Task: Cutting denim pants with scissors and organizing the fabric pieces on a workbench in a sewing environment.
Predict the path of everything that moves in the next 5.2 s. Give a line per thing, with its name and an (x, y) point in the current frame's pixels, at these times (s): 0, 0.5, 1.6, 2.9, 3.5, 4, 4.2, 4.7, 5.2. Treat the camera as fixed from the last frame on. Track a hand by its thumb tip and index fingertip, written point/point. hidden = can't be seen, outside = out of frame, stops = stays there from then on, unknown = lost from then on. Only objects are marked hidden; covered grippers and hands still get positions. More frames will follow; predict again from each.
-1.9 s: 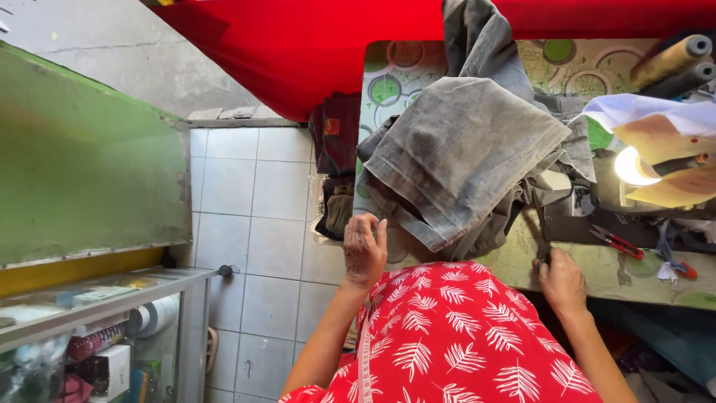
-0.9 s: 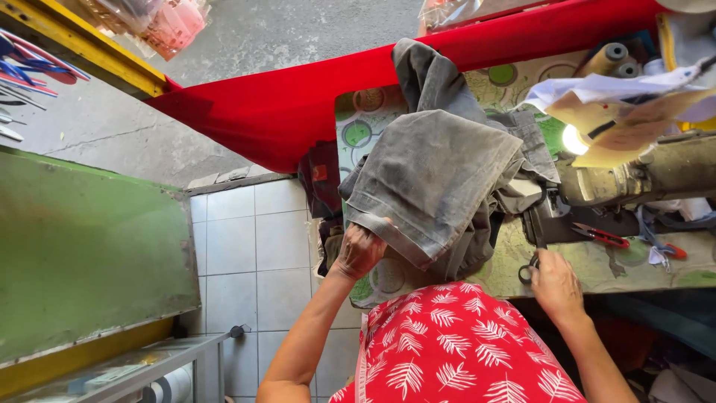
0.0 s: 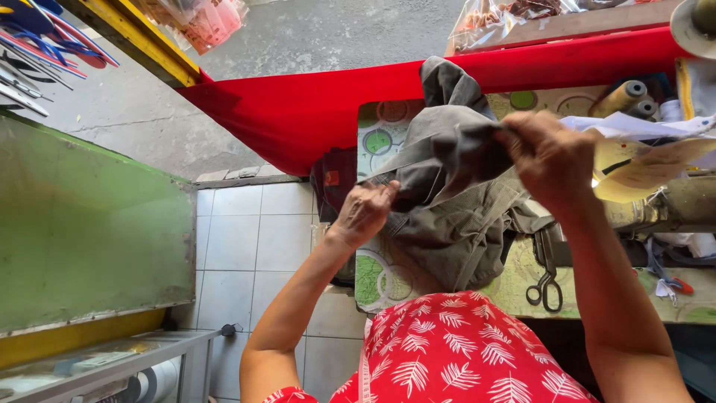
grey denim pants: (450, 185) (442, 187) (437, 180) (451, 174) (467, 178) (465, 174) (466, 177) (465, 180) (484, 176)
left hand: (379, 194)/(396, 181) (384, 220)/(386, 221) (372, 236)/(385, 238) (360, 205)/(357, 198) (401, 193)/(408, 184) (404, 192)/(406, 178) (397, 174)/(387, 172) (402, 183)/(400, 172) (436, 181)/(432, 175)
right hand: (500, 130)/(503, 121) (427, 166)/(419, 128) (470, 116)/(464, 111) (529, 184)/(535, 184) (447, 188)/(439, 190) (481, 169)/(481, 158) (479, 183)/(480, 167) (476, 173)/(473, 169) (498, 186)/(487, 171)

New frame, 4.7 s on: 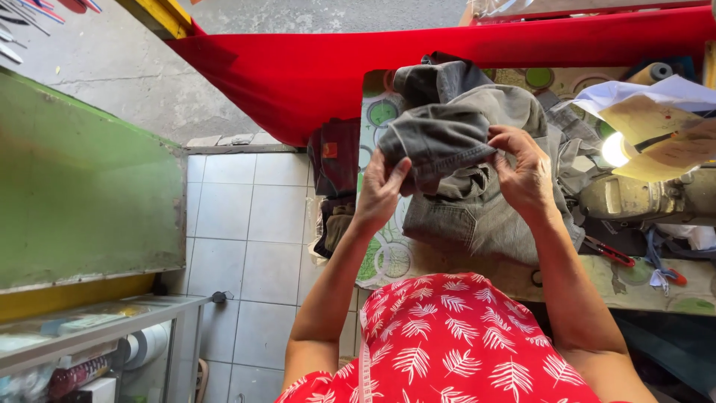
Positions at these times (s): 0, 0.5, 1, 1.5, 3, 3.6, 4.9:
grey denim pants: (479, 154) (495, 152) (517, 164) (524, 173) (503, 157) (497, 155) (482, 148)
large black scissors: (537, 278) (537, 278) (537, 278) (543, 276) (486, 261) (487, 259) (464, 233)
left hand: (411, 154)/(409, 142) (445, 155)/(440, 148) (434, 150)/(406, 131) (447, 188)/(442, 151) (436, 189)/(431, 155) (436, 190)/(424, 151) (440, 195)/(416, 150)
right hand: (489, 148)/(488, 144) (509, 164)/(499, 147) (585, 288)/(594, 279) (545, 282)/(552, 276) (501, 289)/(508, 299) (505, 286)/(510, 298) (468, 260)/(466, 269)

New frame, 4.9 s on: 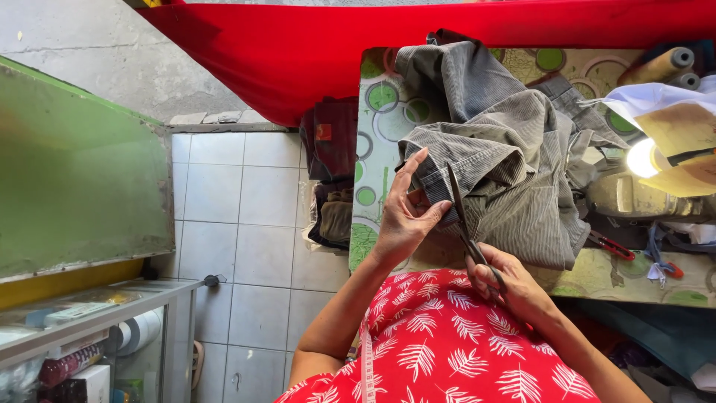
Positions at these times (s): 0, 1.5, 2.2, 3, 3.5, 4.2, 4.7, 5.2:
grey denim pants: (494, 151) (481, 155) (480, 154) (476, 154) (476, 155) (477, 158) (481, 157) (485, 157)
large black scissors: (470, 241) (464, 241) (464, 243) (461, 243) (462, 240) (474, 247) (487, 257) (490, 259)
grey denim hem strip: (433, 188) (420, 197) (418, 199) (420, 198) (422, 199) (421, 200) (429, 201) (434, 200)
left hand: (446, 201)/(421, 150) (436, 205)/(406, 166) (429, 200)/(396, 164) (438, 209)/(404, 165) (444, 219)/(410, 168) (445, 220)/(432, 183) (444, 213)/(440, 191) (454, 219)/(445, 191)
right hand: (474, 269)/(470, 276) (455, 276)/(467, 277) (464, 276)/(477, 278) (456, 280)/(473, 280) (461, 277)/(478, 279) (479, 281)/(476, 276) (489, 295)/(477, 281) (489, 292)/(476, 277)

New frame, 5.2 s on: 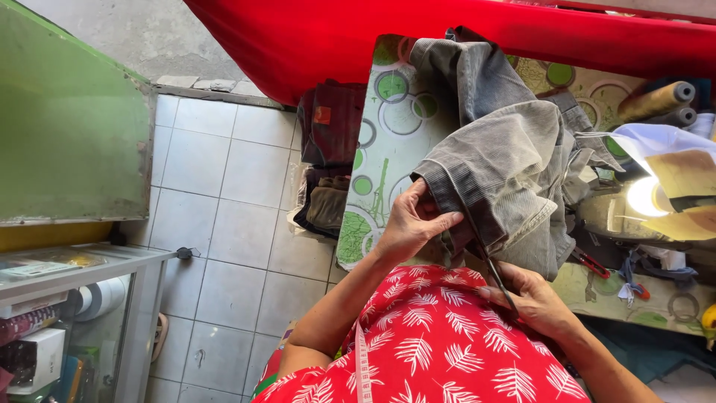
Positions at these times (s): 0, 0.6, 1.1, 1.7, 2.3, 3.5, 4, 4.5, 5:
grey denim hem strip: (443, 195) (442, 196) (430, 189) (435, 193) (437, 205) (416, 177) (423, 179) (422, 184) (423, 186)
left hand: (461, 216)/(454, 187) (461, 216)/(453, 197) (443, 198)/(437, 174) (449, 207)/(439, 174) (456, 229)/(446, 197) (436, 191)/(417, 163) (443, 202)/(431, 171) (449, 214)/(430, 177) (446, 220)/(431, 179)
right hand: (482, 293)/(470, 276) (481, 290)/(485, 286) (483, 291)/(469, 274) (474, 286)/(469, 276) (478, 282)/(492, 284) (473, 273)/(470, 271) (467, 273)/(448, 254) (466, 258)/(479, 271) (458, 265)/(476, 275)

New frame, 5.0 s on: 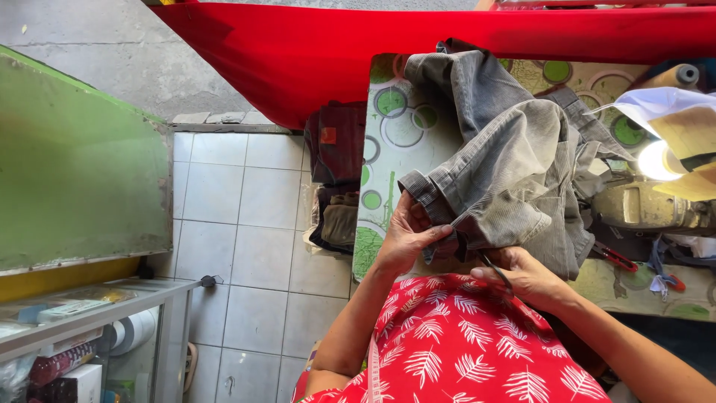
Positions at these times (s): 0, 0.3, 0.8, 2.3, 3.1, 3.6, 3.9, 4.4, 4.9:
grey denim pants: (509, 162) (508, 162) (508, 164) (496, 183) (496, 183) (486, 166) (473, 143) (473, 145) (485, 163)
large black scissors: (492, 266) (474, 241) (472, 248) (596, 319) (711, 295) (699, 288) stops
grey denim hem strip: (426, 198) (424, 198) (422, 202) (613, 350) hidden hidden hidden hidden hidden
red thread snips: (616, 257) (616, 257) (616, 257) (616, 257) (616, 257) (616, 257) (617, 247) (636, 250) (635, 253)
left hand: (452, 229)/(433, 190) (452, 233)/(436, 193) (451, 241)/(437, 204) (609, 384)/(608, 378) (607, 294)/(626, 281) (522, 240)/(536, 234) (491, 229)/(510, 221) (503, 230)/(514, 225) (521, 243)/(520, 239)
right hand: (469, 273)/(488, 282) (463, 255)/(480, 264) (453, 262)/(470, 265) (580, 335)/(572, 336) (703, 301)/(690, 303) (635, 265)/(660, 250) (622, 250)/(617, 243) (642, 261)/(644, 244) (640, 266)/(640, 246)

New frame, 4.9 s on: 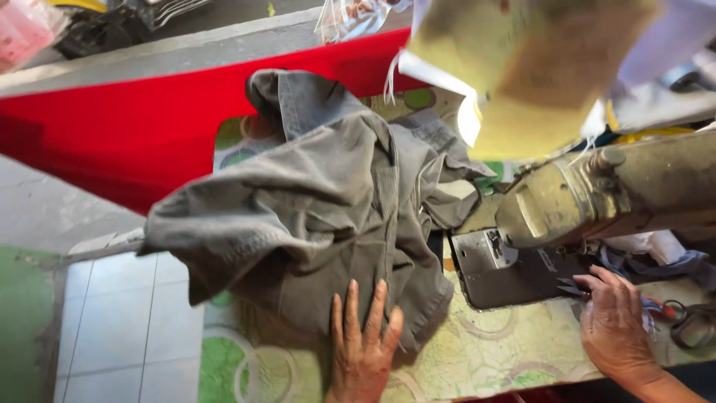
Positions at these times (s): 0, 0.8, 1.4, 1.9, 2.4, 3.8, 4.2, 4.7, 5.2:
grey denim pants: (319, 213) (371, 286) (347, 242) (339, 246) (411, 391) (417, 340) (404, 323) (414, 331) (420, 386)
red thread snips: (580, 290) (626, 328) (632, 323) (620, 330) (645, 347) stops
left hand: (399, 320)/(397, 313) (537, 358)/(483, 319) (366, 245)/(344, 217) (278, 367)/(251, 338) outside (392, 321)/(393, 313) (458, 327)/(448, 281) outside outside
right hand: (596, 307)/(581, 278) (604, 340)/(588, 333) (600, 338)/(587, 339) (606, 338)/(589, 339) outside/(512, 351) outside outside outside outside

